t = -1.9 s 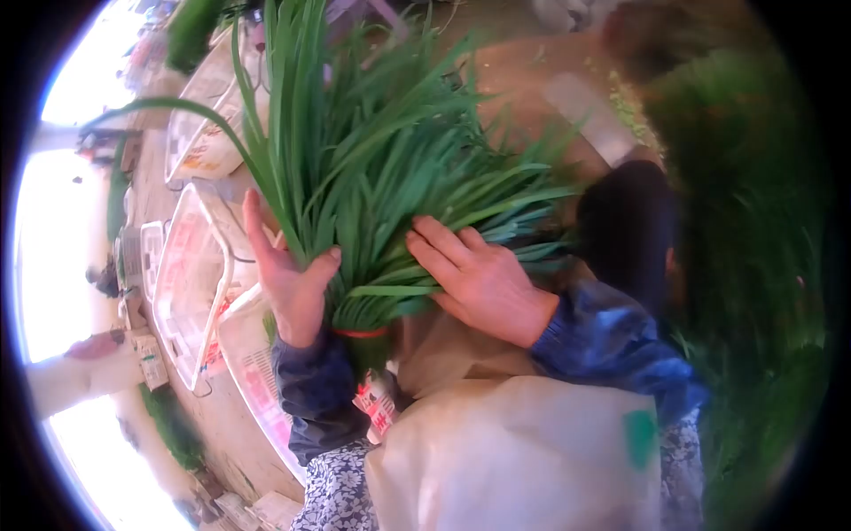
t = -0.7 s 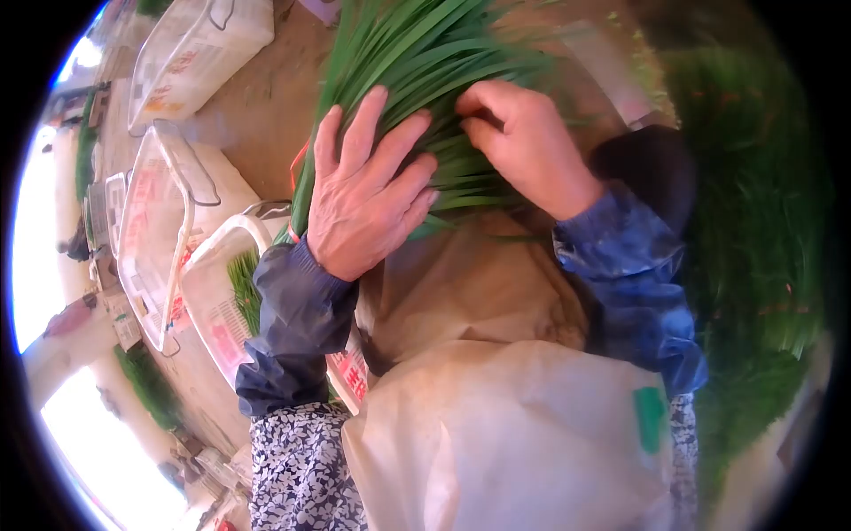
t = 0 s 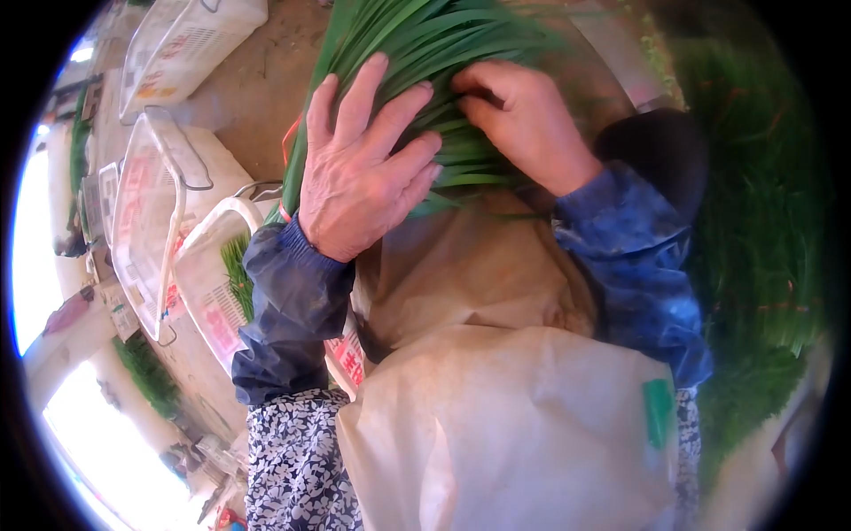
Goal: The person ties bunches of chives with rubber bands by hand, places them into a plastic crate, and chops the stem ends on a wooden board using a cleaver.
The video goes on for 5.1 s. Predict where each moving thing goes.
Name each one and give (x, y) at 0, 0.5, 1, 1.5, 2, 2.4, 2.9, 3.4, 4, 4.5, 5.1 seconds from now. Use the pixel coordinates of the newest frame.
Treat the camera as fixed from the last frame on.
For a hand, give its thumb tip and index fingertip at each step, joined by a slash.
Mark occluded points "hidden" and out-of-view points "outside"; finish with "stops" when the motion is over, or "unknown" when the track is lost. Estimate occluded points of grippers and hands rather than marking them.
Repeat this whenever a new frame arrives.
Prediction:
bunch of chives tied with a red band: (396, 86) (395, 88) (405, 131) (419, 108) (408, 121) (401, 130) (384, 154) (370, 170) (397, 125) (384, 123) (416, 155)
left hand: (417, 170)/(428, 145) (414, 166)/(422, 143) (379, 147)/(353, 68) (376, 146)/(356, 70) unknown
right hand: (467, 100)/(463, 81) (447, 110)/(446, 106) (461, 120)/(457, 109) (492, 102)/(497, 85) (505, 144)/(507, 124) (450, 154)/(441, 135) (447, 154)/(448, 147) (427, 186)/(441, 189) (389, 374)/(366, 361) (524, 84)/(521, 65) (612, 71)/(617, 73)

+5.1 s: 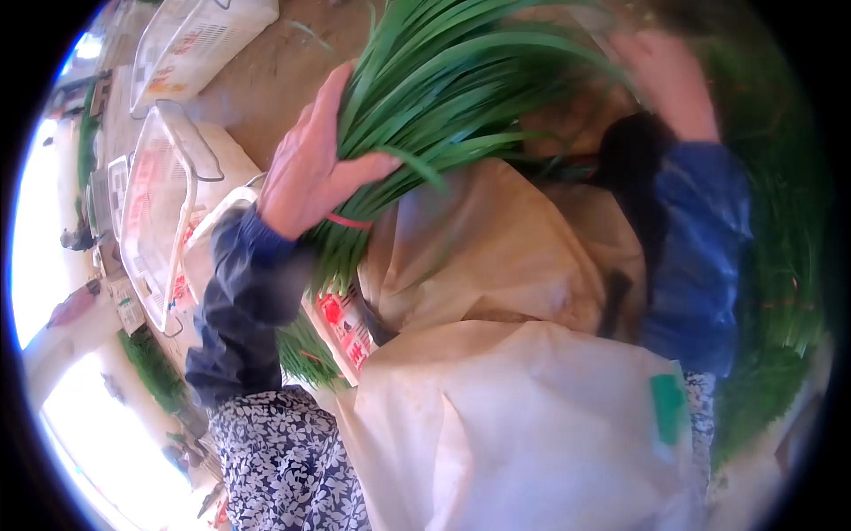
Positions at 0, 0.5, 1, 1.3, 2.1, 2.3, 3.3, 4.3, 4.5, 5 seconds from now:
bunch of chives tied with a red band: (412, 119) (389, 101) (368, 118) (349, 113) (331, 108) (329, 122) (443, 149) (399, 176) (393, 172) (395, 161)
left hand: (392, 154)/(348, 73) (350, 94)/(334, 61) (365, 93)/(331, 61) (360, 92)/(331, 65) (306, 109)/(287, 72) (328, 215)/(316, 137) (399, 172)/(392, 81) (335, 253)/(302, 137) (358, 285)/(330, 183) (364, 269)/(320, 167)
right hand: (622, 36)/(628, 41) (500, 99)/(491, 80) (430, 165)/(417, 145) (354, 178)/(365, 149) (360, 156)/(357, 152) (356, 169)/(351, 161) (503, 250)/(505, 230) (471, 113)/(467, 131) (438, 147)/(446, 144) (420, 114)/(432, 120)

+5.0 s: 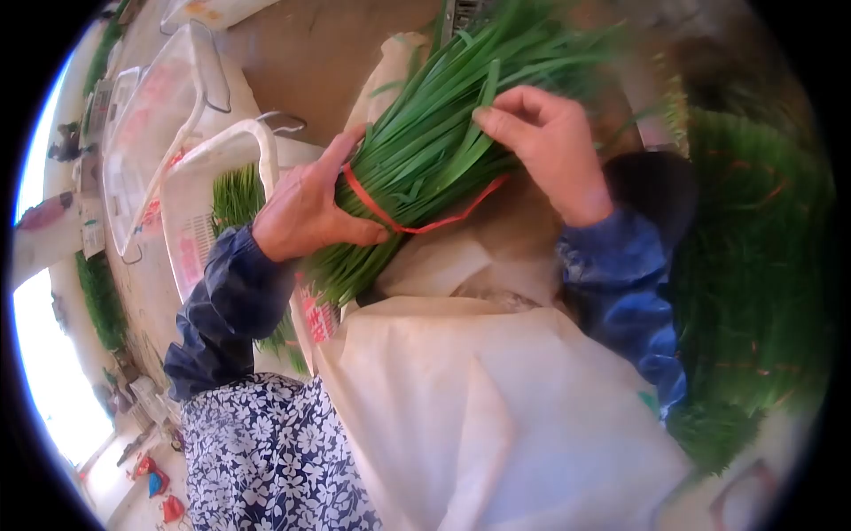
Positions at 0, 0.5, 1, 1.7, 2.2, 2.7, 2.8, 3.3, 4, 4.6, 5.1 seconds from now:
bunch of chives tied with a red band: (439, 146) (438, 149) (433, 129) (546, 131) (547, 142) (549, 144) (549, 145) (554, 151) (477, 98) (462, 89) (468, 96)
left hand: (378, 231)/(362, 128) (384, 226)/(362, 127) (373, 222)/(356, 139) (503, 197)/(494, 67) (500, 210)/(505, 73) unknown
right hand: (477, 115)/(483, 124) (411, 278)/(393, 266) (607, 173)/(606, 145) (679, 47)/(671, 31) (636, 83)/(627, 68) (632, 86)/(638, 76) (632, 86)/(637, 75) (636, 80)/(643, 77) (456, 239)/(462, 156) (434, 225)/(435, 128) (447, 217)/(455, 118)

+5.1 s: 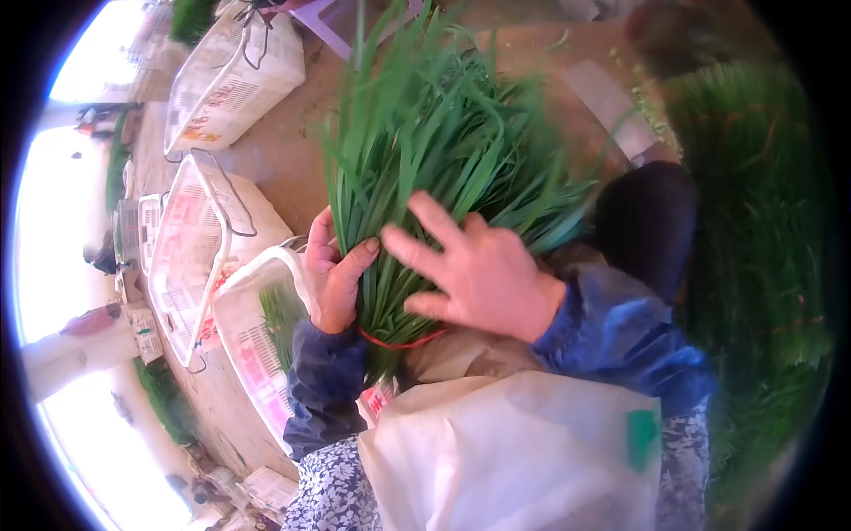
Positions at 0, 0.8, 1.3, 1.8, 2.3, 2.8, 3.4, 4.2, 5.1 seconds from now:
bunch of chives tied with a red band: (412, 206) (414, 239) (400, 219) (412, 245) (425, 245) (423, 271) (481, 270) (316, 163) (369, 177)
left hand: (372, 243)/(349, 203) (362, 246)/(335, 195) (375, 250)/(323, 195) (370, 241)/(331, 189) (382, 246)/(331, 190) (382, 343)/(356, 267) (270, 347)/(278, 324) (179, 228)/(211, 113) (340, 200)/(348, 103)
right hand: (424, 301)/(402, 233) (489, 282)/(500, 216) (433, 264)/(401, 232) (447, 189)/(441, 163) (461, 263)/(451, 232) (521, 243)/(498, 212) (427, 310)/(396, 257) (595, 245)/(580, 184) (336, 132)/(313, 33)

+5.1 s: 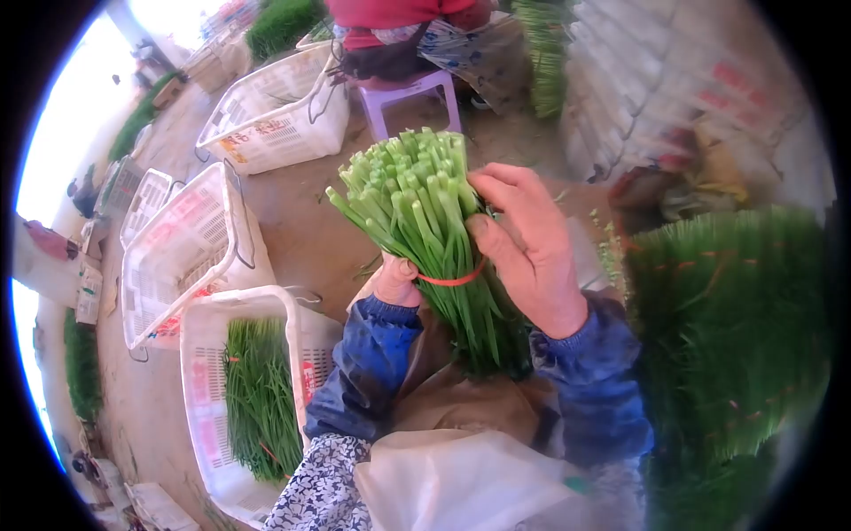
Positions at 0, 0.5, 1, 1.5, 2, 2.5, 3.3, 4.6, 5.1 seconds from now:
bunch of chives tied with a red band: (445, 259) (471, 288) (478, 278) (490, 267) (492, 137) (521, 247) (545, 242) (471, 221) (484, 231)
left hand: (413, 266)/(422, 204) (428, 276)/(458, 229) (445, 268)/(459, 229) (495, 257)/(490, 223) (517, 177)/(487, 83) (539, 275)/(554, 211) (542, 263)/(553, 212) (485, 268)/(438, 165) (497, 265)/(475, 179)
right hand: (465, 230)/(474, 176) (508, 250)/(510, 245) (650, 133)/(646, 120) (510, 238)/(555, 171) (562, 225)/(586, 142) (579, 294)/(591, 274) (634, 261)/(635, 251) (508, 249)/(504, 219) (504, 244)/(509, 231)

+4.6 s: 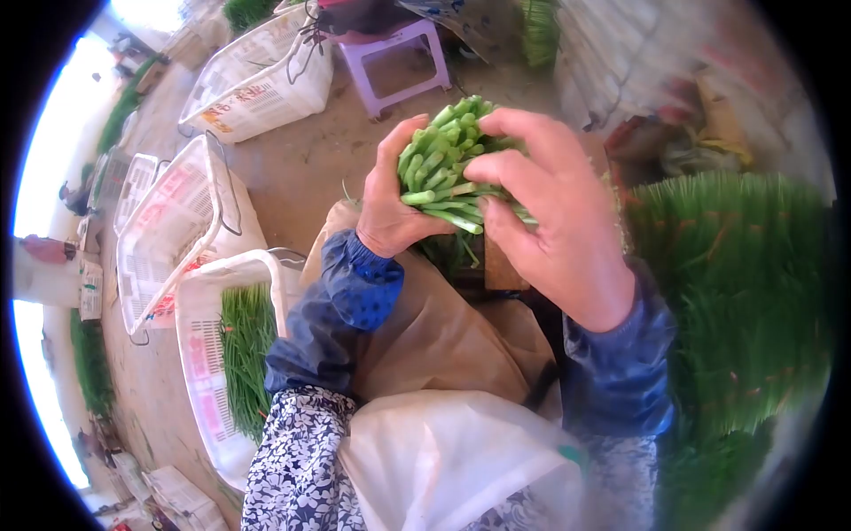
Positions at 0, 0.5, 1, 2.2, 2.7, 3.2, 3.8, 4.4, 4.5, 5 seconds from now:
bunch of chives tied with a red band: (452, 173) (468, 182) (494, 200) (486, 207) (474, 197) (471, 194) (470, 193) (524, 189) (523, 200) (516, 208)
left hand: (472, 222)/(417, 116) (487, 218)/(459, 128) (500, 237)/(491, 151) (487, 239)/(469, 157) (476, 244)/(437, 150) (478, 244)/(437, 151) (480, 243)/(441, 151) (514, 213)/(507, 147) (516, 225)/(508, 152) (505, 239)/(493, 160)
right hand: (491, 202)/(484, 169) (489, 196)/(493, 182) (541, 211)/(538, 176) (516, 203)/(513, 176) (531, 228)/(529, 205) (520, 231)/(528, 209) (539, 210)/(539, 200) (610, 194)/(607, 177) (603, 177)/(594, 160) (554, 166)/(547, 161)

